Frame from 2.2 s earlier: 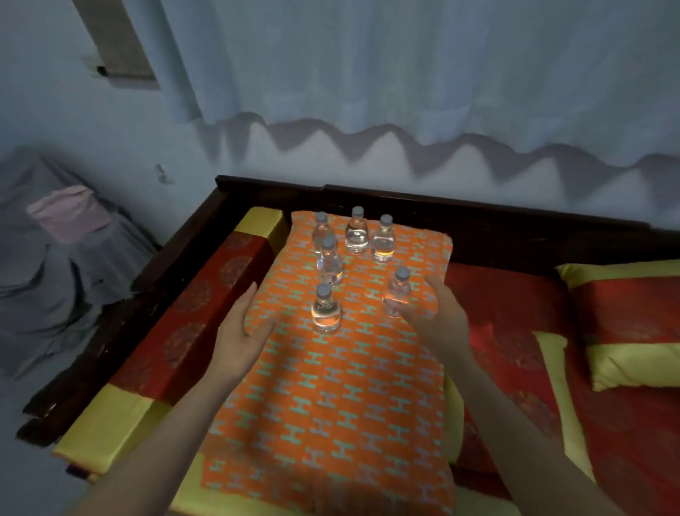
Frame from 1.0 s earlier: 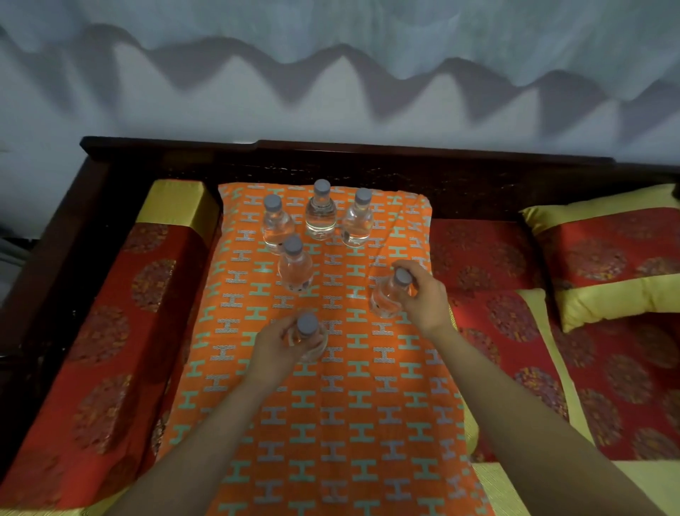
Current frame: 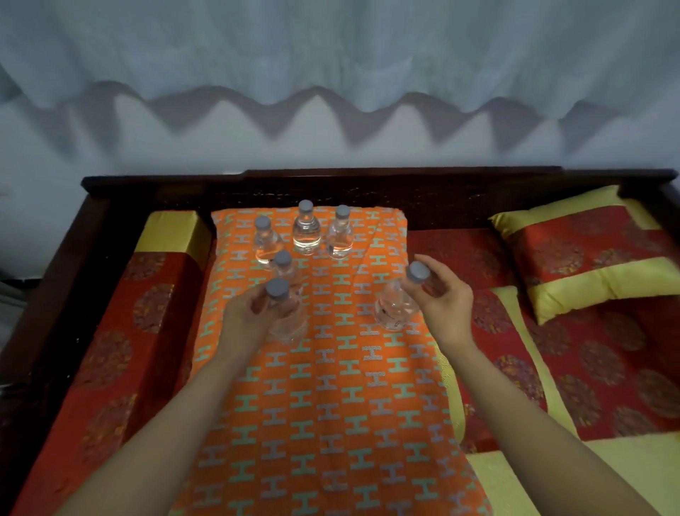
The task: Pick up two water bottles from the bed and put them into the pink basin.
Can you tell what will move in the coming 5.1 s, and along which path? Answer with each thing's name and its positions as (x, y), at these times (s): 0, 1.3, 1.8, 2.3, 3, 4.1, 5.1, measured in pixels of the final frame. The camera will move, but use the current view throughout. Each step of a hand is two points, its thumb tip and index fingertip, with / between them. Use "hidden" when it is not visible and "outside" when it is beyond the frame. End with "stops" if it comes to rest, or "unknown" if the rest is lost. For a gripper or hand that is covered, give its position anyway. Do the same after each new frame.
clear water bottle with gray cap: (285, 310) outside outside outside outside outside outside
clear water bottle with gray cap: (402, 298) outside outside outside outside outside outside
left hand: (294, 300)/(284, 299) outside outside outside outside outside outside

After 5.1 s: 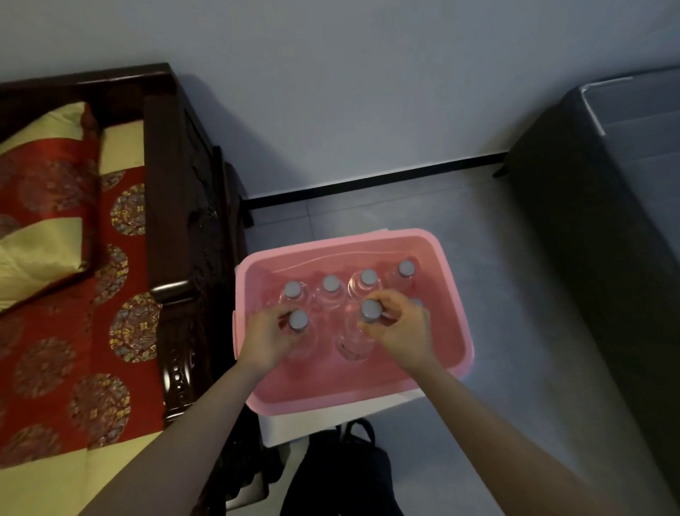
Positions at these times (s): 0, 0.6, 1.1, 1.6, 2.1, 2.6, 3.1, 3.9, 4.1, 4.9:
clear water bottle with gray cap: (360, 330) (337, 325) (335, 323) (340, 327) (340, 327) (340, 327) hidden hidden hidden hidden
left hand: (305, 331)/(306, 312) (306, 334)/(308, 317) (303, 335)/(307, 321) (309, 327)/(307, 307) (98, 60)/(68, 6) unknown
right hand: (360, 327)/(363, 304) (338, 331)/(333, 318) (341, 327)/(333, 316) (322, 307)/(324, 288) (370, 62)/(394, 6) unknown

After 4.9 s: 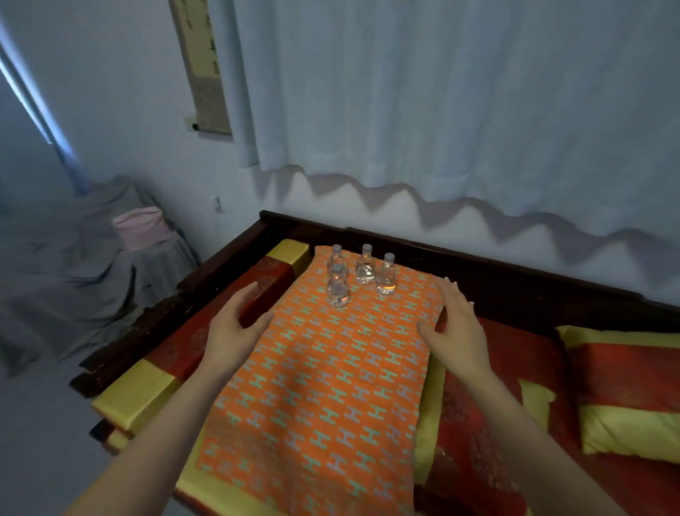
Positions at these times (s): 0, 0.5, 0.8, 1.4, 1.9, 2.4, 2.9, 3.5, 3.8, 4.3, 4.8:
clear water bottle with gray cap: (338, 287) (338, 287) (338, 287) (342, 285) (342, 288) (343, 277) (347, 297) (372, 324) (435, 397) outside hidden
clear water bottle with gray cap: (387, 276) (387, 276) (387, 276) (390, 276) (390, 278) (392, 281) (401, 319) (452, 391) outside hidden hidden
left hand: (272, 313)/(258, 284) (306, 264)/(300, 246) (334, 264)/(330, 249) (345, 279)/(346, 268) (347, 280)/(348, 273) (347, 271)/(348, 259) (352, 288)/(354, 279) (380, 316)/(386, 308) (453, 398)/(460, 382) outside unknown
right hand: (419, 324)/(436, 280) (396, 283)/(419, 254) (377, 265)/(403, 249) (384, 260)/(395, 250) (386, 261)/(391, 253) (389, 263)/(396, 252) (401, 298)/(407, 284) (451, 370)/(467, 355) outside unknown

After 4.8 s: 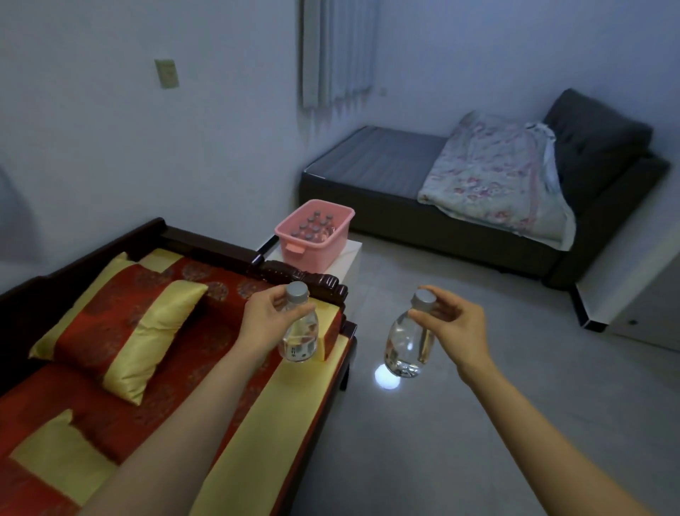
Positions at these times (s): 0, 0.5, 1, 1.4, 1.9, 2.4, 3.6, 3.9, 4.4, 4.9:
clear water bottle with gray cap: (299, 325) (353, 235) (374, 182) (354, 174) (330, 174) (332, 197) (335, 215) stops
clear water bottle with gray cap: (410, 335) (426, 237) (422, 178) (393, 160) (349, 162) (340, 189) (342, 204) (339, 209) stops
left hand: (314, 308)/(307, 291) (363, 234)/(357, 224) (376, 185)/(370, 180) (354, 179)/(346, 177) (330, 182)/(323, 180) (337, 209)/(330, 201) (338, 227)/(334, 224) stops
right hand: (410, 317)/(419, 288) (424, 237)/(432, 218) (417, 185)/(419, 170) (389, 169)/(388, 157) (346, 171)/(344, 163) (342, 200)/(338, 194) (345, 212)/(343, 213) (342, 217)/(341, 217) stops

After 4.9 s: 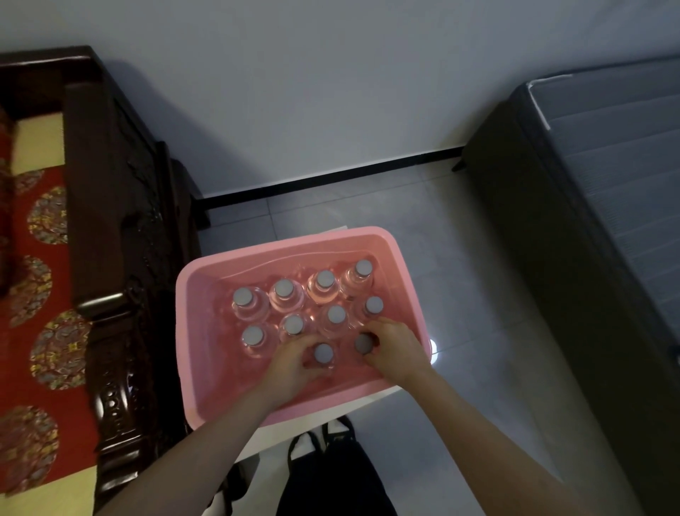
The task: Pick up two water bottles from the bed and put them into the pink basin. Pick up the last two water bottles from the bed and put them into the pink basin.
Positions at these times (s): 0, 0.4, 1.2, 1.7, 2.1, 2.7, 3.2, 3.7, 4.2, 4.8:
clear water bottle with gray cap: (322, 355) (325, 391) hidden hidden hidden hidden hidden hidden hidden hidden
clear water bottle with gray cap: (361, 345) (370, 378) hidden hidden hidden hidden hidden hidden hidden hidden
left hand: (335, 375)/(335, 343) (257, 208)/(262, 189) unknown
right hand: (370, 353)/(363, 339) (376, 224)/(388, 186) unknown

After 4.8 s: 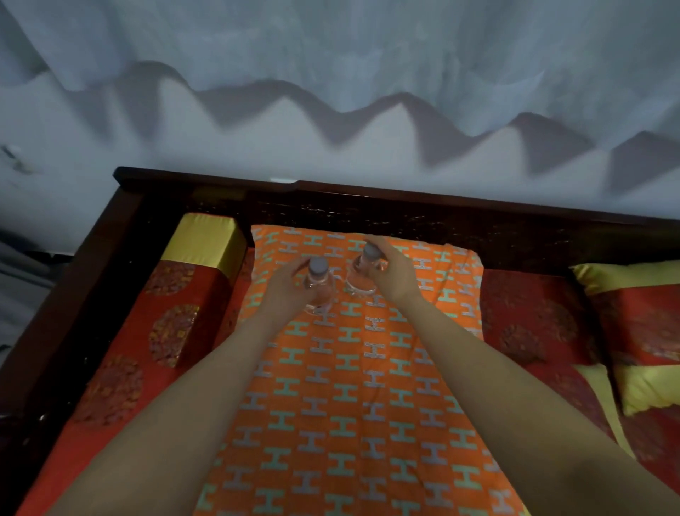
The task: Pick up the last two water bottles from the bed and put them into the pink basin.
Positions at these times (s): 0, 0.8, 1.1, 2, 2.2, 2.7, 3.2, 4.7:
clear water bottle with gray cap: (319, 284) (316, 297) (337, 307) outside outside outside outside outside
clear water bottle with gray cap: (364, 269) (411, 293) (447, 309) outside outside hidden hidden outside
left hand: (331, 288)/(320, 257) (335, 286)/(318, 265) (364, 307)/(347, 287) outside outside unknown
right hand: (364, 261)/(368, 235) (416, 286)/(425, 263) (463, 311)/(476, 282) outside unknown

